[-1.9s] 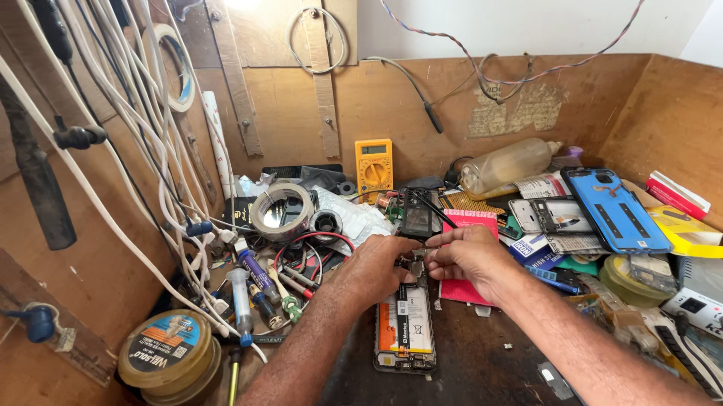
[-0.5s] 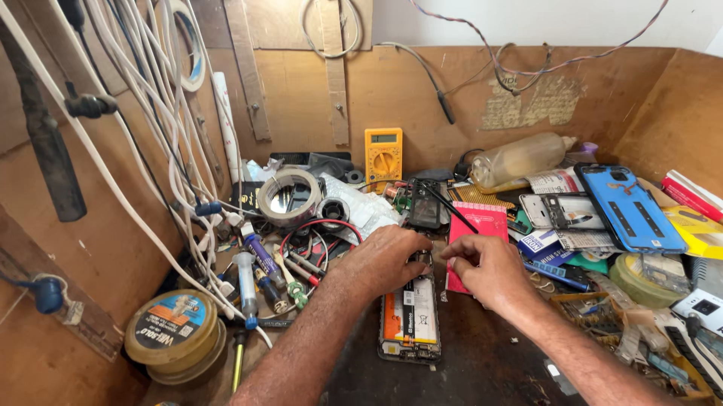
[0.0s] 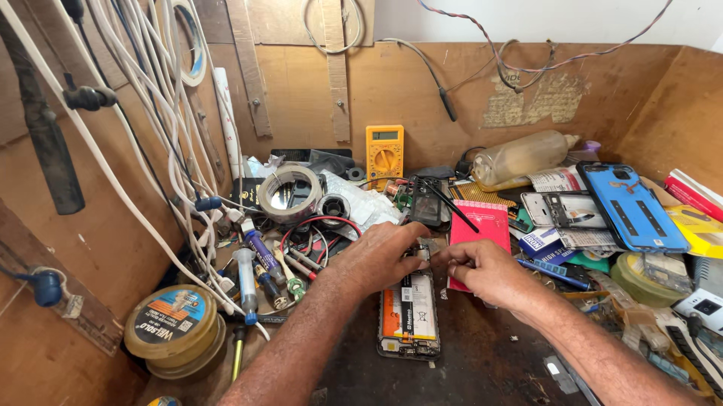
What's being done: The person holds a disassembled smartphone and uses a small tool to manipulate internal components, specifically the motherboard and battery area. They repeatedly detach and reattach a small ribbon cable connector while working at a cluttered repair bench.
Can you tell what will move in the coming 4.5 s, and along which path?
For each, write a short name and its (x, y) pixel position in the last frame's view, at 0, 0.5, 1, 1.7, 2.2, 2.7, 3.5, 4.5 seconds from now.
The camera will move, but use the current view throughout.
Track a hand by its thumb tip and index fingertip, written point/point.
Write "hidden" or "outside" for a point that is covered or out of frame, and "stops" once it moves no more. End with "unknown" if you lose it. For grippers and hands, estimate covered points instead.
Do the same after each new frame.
disassembled smartphone: (409, 304) (417, 305) (425, 304) (428, 297) (428, 286) (430, 277) (426, 273) (425, 288)
phone motherboard: (419, 257) (430, 258) (438, 257) (441, 250) (442, 236) (440, 223) (422, 213) (444, 227)
left hand: (424, 264)/(426, 234) (432, 264)/(431, 238) (441, 263)/(439, 238) (445, 256)/(441, 232) (446, 245)/(442, 219) (447, 229)/(441, 209) (432, 218)/(427, 195) (434, 222)/(433, 214)
right hand: (449, 273)/(435, 265) (472, 276)/(443, 271) (484, 269)/(458, 260) (517, 245)/(502, 242) (501, 257)/(495, 249) (479, 247)/(472, 238) (478, 242)/(480, 239) (459, 229)/(451, 220)

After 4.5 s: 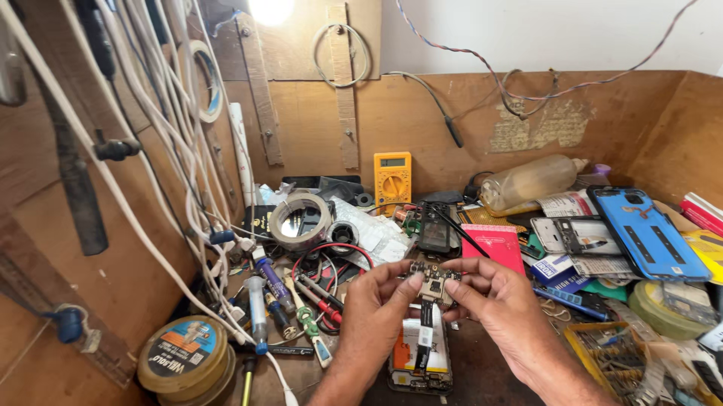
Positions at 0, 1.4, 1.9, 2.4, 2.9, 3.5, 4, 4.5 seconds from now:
disassembled smartphone: (420, 341) (420, 341) (422, 339) (431, 332) (429, 326) (424, 318) (414, 321) (411, 326)
phone motherboard: (433, 282) (416, 281) (469, 296) (490, 294) (493, 287) (491, 294) stops
left hand: (419, 278)/(420, 267) (397, 292)/(397, 279) (443, 377)/(381, 297) (452, 360)/(398, 284) (450, 363)/(402, 283) (455, 339)/(419, 280) (434, 342)/(397, 286) (428, 349)/(389, 297)
right hand: (449, 285)/(441, 272) (424, 297)/(423, 283) (481, 298)/(483, 288) (500, 293)/(509, 282) (504, 287)/(513, 278) (499, 294)/(512, 276) (543, 337)/(560, 331) (566, 386)/(583, 387)

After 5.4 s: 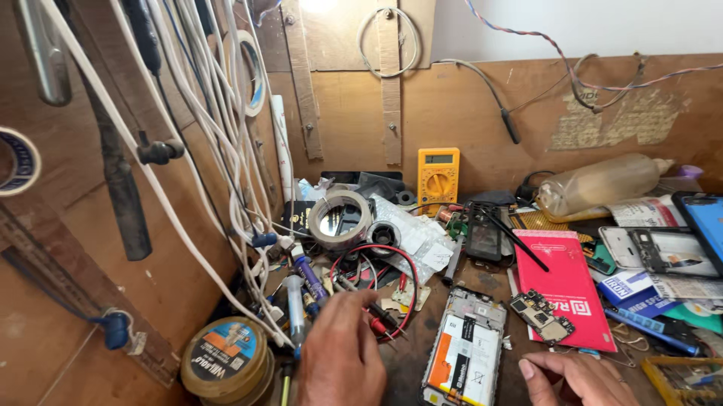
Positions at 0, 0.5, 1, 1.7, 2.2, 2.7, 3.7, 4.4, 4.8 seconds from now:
disassembled smartphone: (465, 350) (465, 350) (481, 350) (474, 350) (470, 347) (479, 351) (462, 332) stops
black tweezers: (517, 241) (517, 241) (517, 241) (521, 243) (580, 245) (604, 368) (607, 348) (571, 351) (555, 343)
left hand: (360, 322)/(368, 301) (436, 358)/(435, 334) (458, 328)/(455, 307) (494, 371)/(449, 310) (491, 375)/(438, 307) (503, 385)/(428, 322) (455, 333)/(445, 293) (451, 331)/(445, 291) (449, 333)/(441, 292)
right hand: (523, 361)/(537, 358) (528, 369)/(541, 368) (530, 382)/(542, 381) (553, 268)/(569, 259) (598, 230)/(607, 227) (631, 335)/(636, 326) (563, 339)/(566, 330) (521, 317)/(531, 309) (510, 320)/(516, 309)

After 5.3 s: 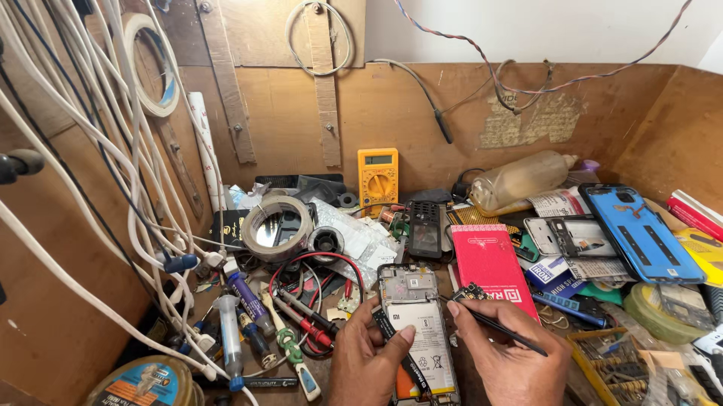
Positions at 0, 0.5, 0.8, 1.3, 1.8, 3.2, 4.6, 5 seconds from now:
disassembled smartphone: (416, 334) (414, 337) (414, 337) (409, 341) (409, 341) (414, 341) (417, 350) (416, 349)
phone motherboard: (470, 297) (470, 297) (470, 297) (470, 297) (470, 297) (450, 272) (427, 294) (426, 292)
black tweezers: (497, 327) (518, 339) (527, 344) (564, 391) (527, 398) (483, 388) stops
left hand: (410, 333)/(399, 296) (407, 334)/(394, 296) (407, 335)/(395, 295) (403, 333)/(383, 294) (399, 334)/(389, 292) (401, 335)/(392, 293) (406, 338)/(404, 298) (405, 337)/(405, 299)
right hand: (458, 311)/(466, 301) (474, 316)/(479, 307) (480, 320)/(485, 314) (508, 360)/(526, 358) (522, 404)/(532, 380) (460, 269)/(463, 268) (427, 281)/(429, 277) (426, 281)/(429, 276)

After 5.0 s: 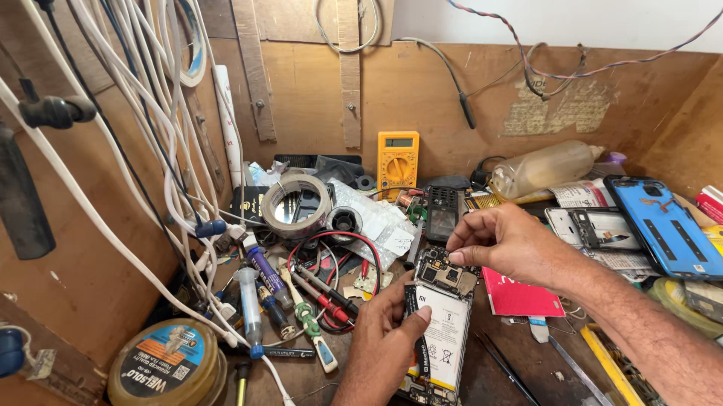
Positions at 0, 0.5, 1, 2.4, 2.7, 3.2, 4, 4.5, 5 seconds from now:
right hand: (451, 260)/(454, 256) (448, 261)/(449, 261) (443, 263)/(451, 261) (466, 267)/(472, 268) (469, 262)/(475, 266) (468, 263)/(476, 267) (459, 263)/(471, 268) (459, 267)/(470, 268) (461, 267)/(477, 269)

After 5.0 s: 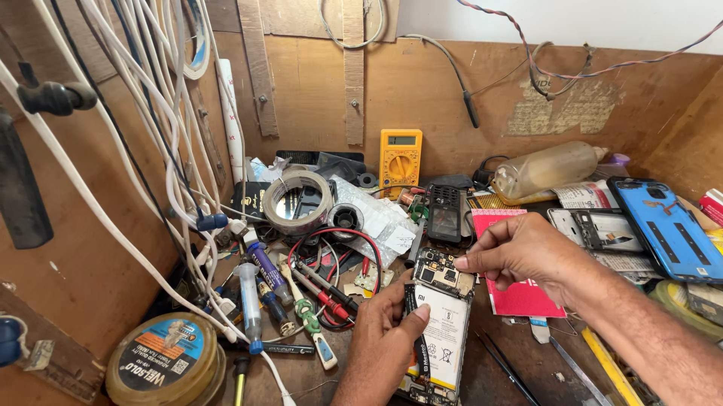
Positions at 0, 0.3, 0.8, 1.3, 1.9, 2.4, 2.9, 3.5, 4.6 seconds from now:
disassembled smartphone: (438, 325) (439, 325) (438, 325) (437, 326) (438, 326) (438, 329) (441, 333) (442, 334) (432, 343)
left hand: (428, 312)/(429, 278) (429, 312)/(429, 278) (429, 312)/(431, 286) (428, 312)/(430, 278) (428, 312)/(429, 276) (429, 314)/(427, 278) (430, 318)/(435, 288) (434, 318)/(434, 279) (418, 284)/(424, 287)
right hand: (458, 261)/(474, 263) (458, 261)/(476, 264) (460, 262)/(471, 263) (465, 266)/(470, 263) (473, 267)/(474, 258) (469, 271)/(474, 263) (473, 275)/(479, 269) (451, 280)/(468, 266) (449, 285)/(454, 278)

